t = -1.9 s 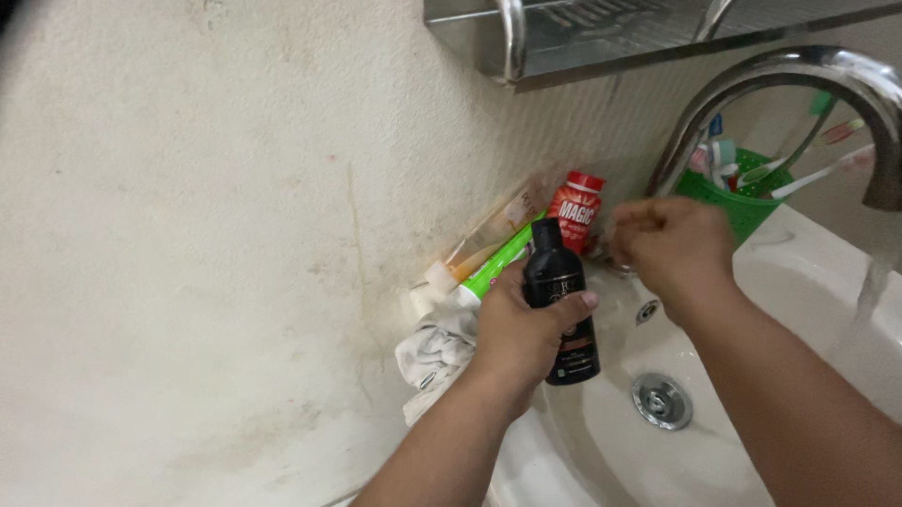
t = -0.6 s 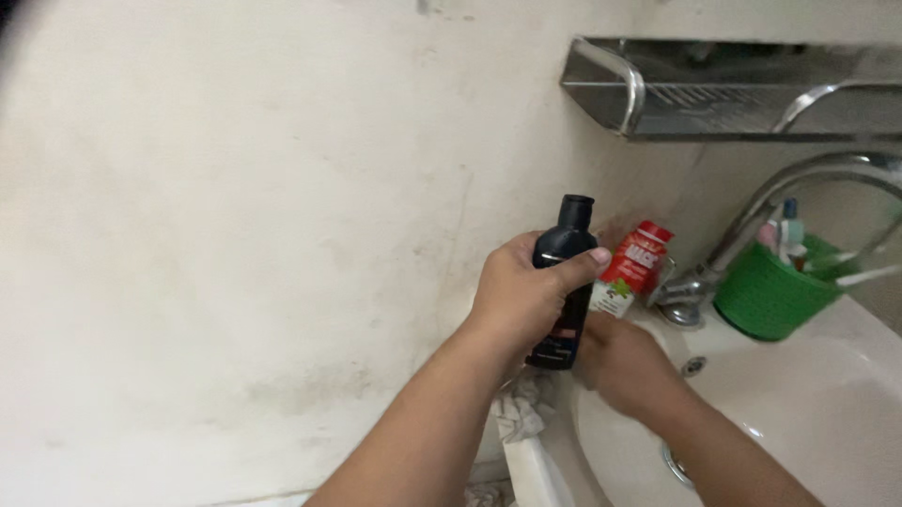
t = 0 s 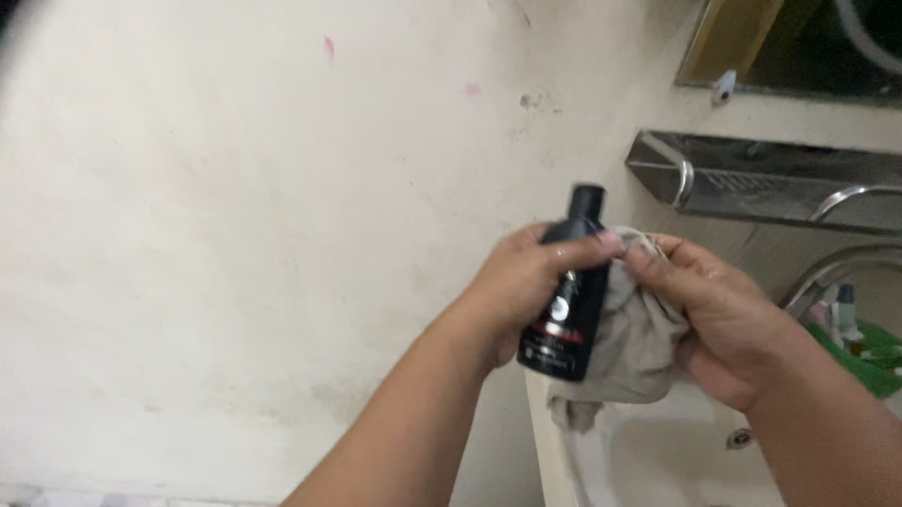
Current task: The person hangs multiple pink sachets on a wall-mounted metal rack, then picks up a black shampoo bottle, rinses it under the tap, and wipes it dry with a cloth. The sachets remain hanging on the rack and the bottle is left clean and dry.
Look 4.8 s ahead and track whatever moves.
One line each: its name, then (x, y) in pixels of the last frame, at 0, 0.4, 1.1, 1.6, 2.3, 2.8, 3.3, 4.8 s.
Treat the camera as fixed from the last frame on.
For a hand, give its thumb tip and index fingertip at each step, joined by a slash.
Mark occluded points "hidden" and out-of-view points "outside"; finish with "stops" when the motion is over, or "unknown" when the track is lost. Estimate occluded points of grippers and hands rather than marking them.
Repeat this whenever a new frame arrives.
black shampoo bottle: (571, 286) (465, 178) (516, 288) (523, 225) (539, 214) (531, 171) (387, 45) (333, 125)
off-white cloth: (630, 327) (571, 363) (643, 296) (463, 310) (519, 364) (521, 362) (405, 326) (276, 221)
left hand: (617, 240)/(603, 253) (493, 99)/(488, 136) (492, 195)/(543, 242) (496, 169)/(562, 221) (479, 128)/(550, 165) (473, 85)/(583, 121) outside/(460, 30) outside
right hand: (642, 249)/(624, 258) (629, 310)/(650, 351) (634, 229)/(694, 126) (451, 386)/(491, 315) (533, 420)/(568, 339) (569, 156)/(551, 136) (443, 173)/(462, 182) (244, 189)/(322, 163)

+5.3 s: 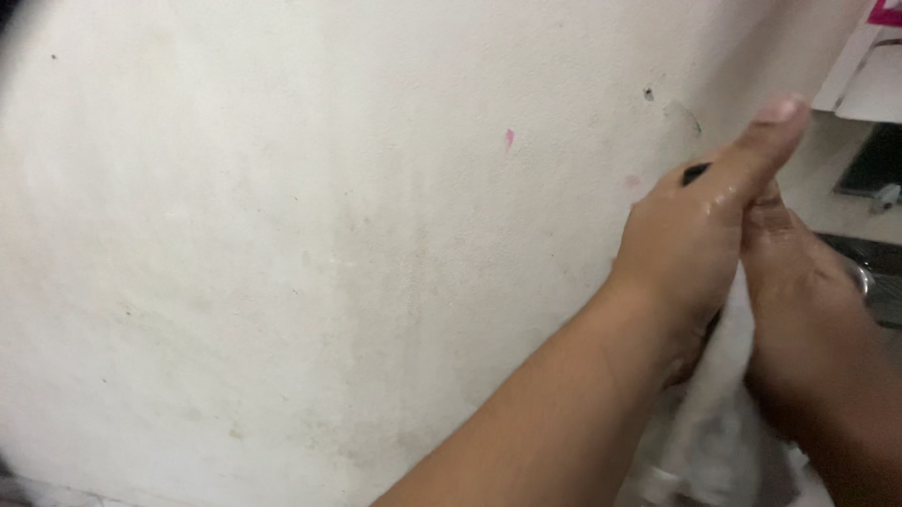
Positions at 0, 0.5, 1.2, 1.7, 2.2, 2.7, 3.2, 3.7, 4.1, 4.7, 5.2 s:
black shampoo bottle: (696, 175) (718, 278) (622, 211) (671, 199) (568, 218) (673, 231) (742, 193) (758, 185) (814, 274) (900, 310) (836, 284)
off-white cloth: (712, 401) (736, 411) (744, 235) (731, 195) (706, 293) (831, 296) (779, 308) (778, 277) (867, 340) (897, 201) (859, 312)
left hand: (780, 118)/(760, 168) (718, 101)/(749, 127) (714, 170)/(715, 251) (634, 130)/(708, 135) (546, 180)/(570, 185) (726, 213)/(683, 253) (712, 194)/(799, 226) (721, 167)/(777, 198) (806, 209)/(854, 270) outside (778, 343)/(780, 316)
right hand: (766, 200)/(718, 202) (749, 212)/(710, 285) (701, 241)/(736, 252) (719, 254)/(729, 212) (697, 318)/(665, 281) (727, 255)/(697, 248) (784, 225)/(739, 231) (762, 275)/(712, 278) outside/(841, 216) (805, 219)/(754, 247) (829, 201)/(786, 228)

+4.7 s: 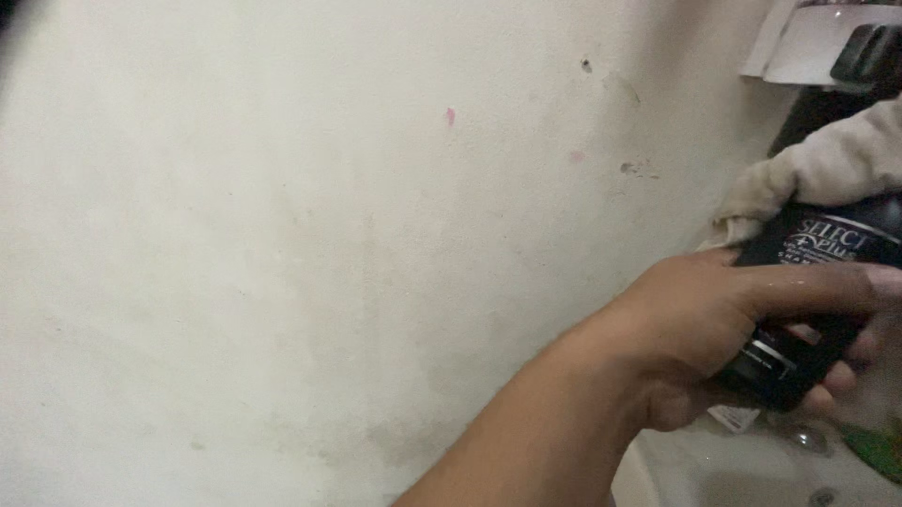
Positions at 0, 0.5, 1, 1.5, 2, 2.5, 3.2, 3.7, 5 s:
black shampoo bottle: (825, 275) (767, 252) (737, 287) (787, 261) (758, 177) (770, 210) outside outside outside
off-white cloth: (817, 166) (790, 279) (785, 340) (879, 307) (784, 301) (784, 330) outside outside outside
left hand: (860, 293)/(843, 336) (718, 316)/(719, 288) (733, 360)/(727, 305) (804, 336)/(757, 258) (743, 217)/(747, 277) (841, 192)/(820, 247) outside outside outside
right hand: (734, 191)/(691, 221) (756, 171)/(721, 199) (774, 176)/(738, 202) (823, 191)/(785, 210) (724, 300)/(706, 280) (764, 244)/(714, 266) outside outside outside

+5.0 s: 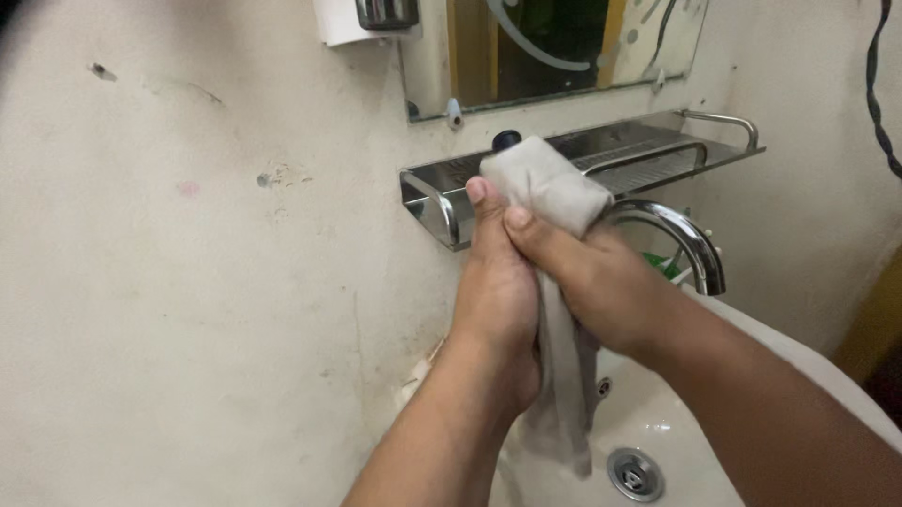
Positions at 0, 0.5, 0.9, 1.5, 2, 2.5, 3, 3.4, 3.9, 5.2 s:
black shampoo bottle: (506, 145) (536, 192) (466, 158) (453, 170) (442, 181) (530, 115) (584, 243) (522, 214) (439, 170) (452, 130)
off-white cloth: (555, 261) (585, 266) (513, 271) (505, 251) (545, 327) (568, 171) (683, 342) (580, 321) (476, 279) (494, 231)
left hand: (470, 186)/(559, 201) (496, 173)/(555, 180) (438, 166)/(490, 172) (416, 131)/(502, 163) (380, 128)/(467, 162) (493, 160)/(548, 164) (616, 241)/(627, 254) (527, 150)/(541, 193) (370, 145)/(471, 175) (414, 133)/(490, 174)
right hand: (520, 211)/(484, 225) (564, 75)/(516, 128) (487, 277)/(467, 239) (470, 186)/(447, 154) (533, 278)/(524, 253) (506, 142)/(472, 179) (599, 131)/(565, 146) (565, 139)/(542, 191) (427, 317)/(420, 258) (463, 243)/(431, 231)

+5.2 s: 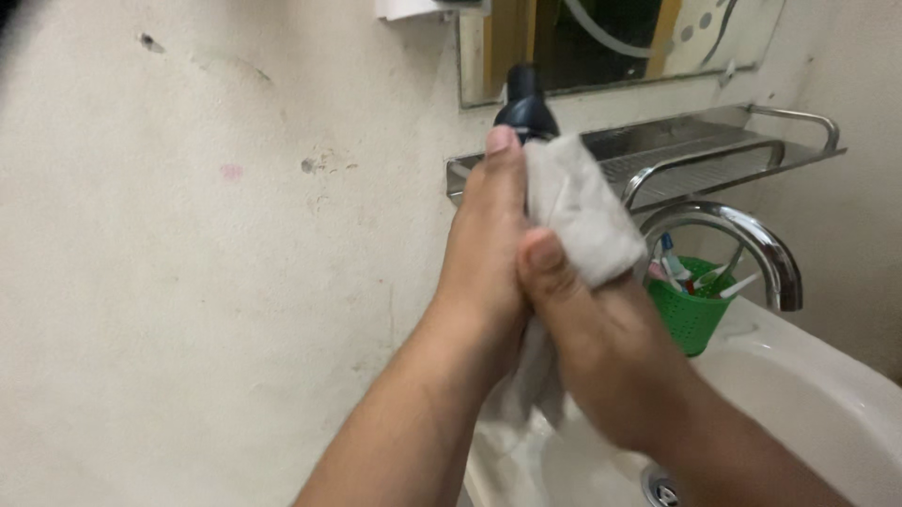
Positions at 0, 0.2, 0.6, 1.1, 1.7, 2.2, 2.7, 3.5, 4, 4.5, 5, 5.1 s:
black shampoo bottle: (526, 124) (567, 85) (678, 224) (591, 134) (572, 187) (506, 201) (620, 118) (574, 90) (579, 109) (610, 153) (598, 138) (595, 139)
off-white cloth: (571, 232) (618, 181) (792, 302) (629, 306) (609, 366) (698, 284) (681, 206) (636, 215) (625, 179) (611, 271) (601, 262) (593, 256)
left hand: (490, 125)/(557, 172) (530, 117)/(551, 146) (620, 159)/(715, 239) (607, 120)/(612, 174) (455, 22)/(564, 17) (440, 81)/(471, 115) (567, 19)/(624, 45) outside outside (570, 42)/(624, 56) (569, 31)/(620, 42) (566, 30)/(618, 47)
right hand: (545, 243)/(496, 228) (598, 173)/(536, 220) (739, 113)/(651, 171) (669, 134)/(606, 149) (663, 220)/(597, 221) (656, 229)/(624, 236) (637, 148)/(598, 173) (584, 100)/(543, 97) (596, 131)/(580, 110) (652, 112)/(585, 145) (638, 120)/(589, 155) (629, 119)/(580, 144)

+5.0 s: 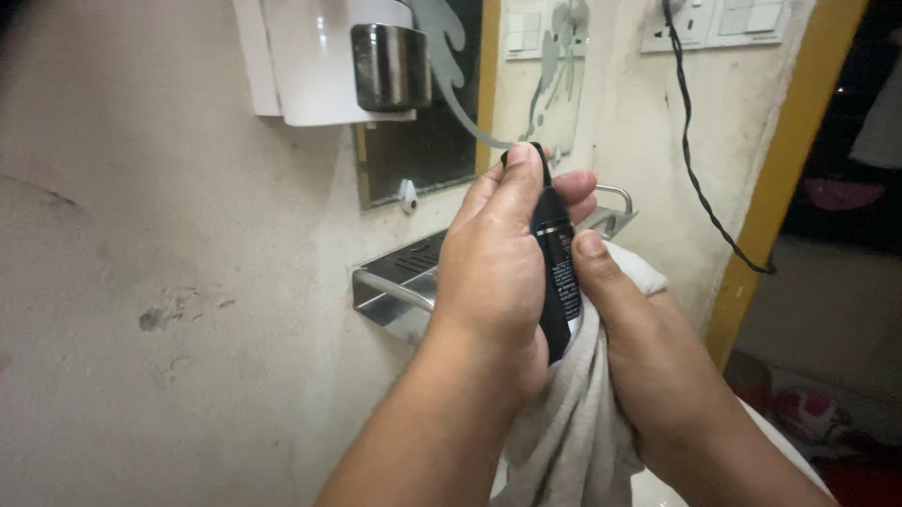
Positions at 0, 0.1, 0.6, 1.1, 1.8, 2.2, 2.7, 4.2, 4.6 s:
black shampoo bottle: (555, 256) (550, 256) (550, 257) (570, 225) (503, 244) (533, 258) (537, 288) (418, 306) (449, 287)
off-white cloth: (578, 387) (571, 384) (608, 325) (638, 290) (662, 367) (582, 363) (650, 481) (642, 371) (669, 356)
left hand: (516, 150)/(555, 158) (511, 147)/(551, 161) (510, 162)/(538, 167) (539, 174)/(581, 178) (448, 170)/(509, 198) (447, 155)/(484, 163) (383, 120)/(461, 114) (310, 302)/(418, 269) (309, 306)/(409, 286)
right hand: (586, 234)/(527, 263) (581, 235)/(519, 254) (612, 283)/(560, 242) (631, 258)/(567, 233) (645, 407)/(596, 295) (560, 360)/(552, 346) (633, 331)/(533, 341) (604, 445)/(605, 376) (610, 404)/(608, 349)

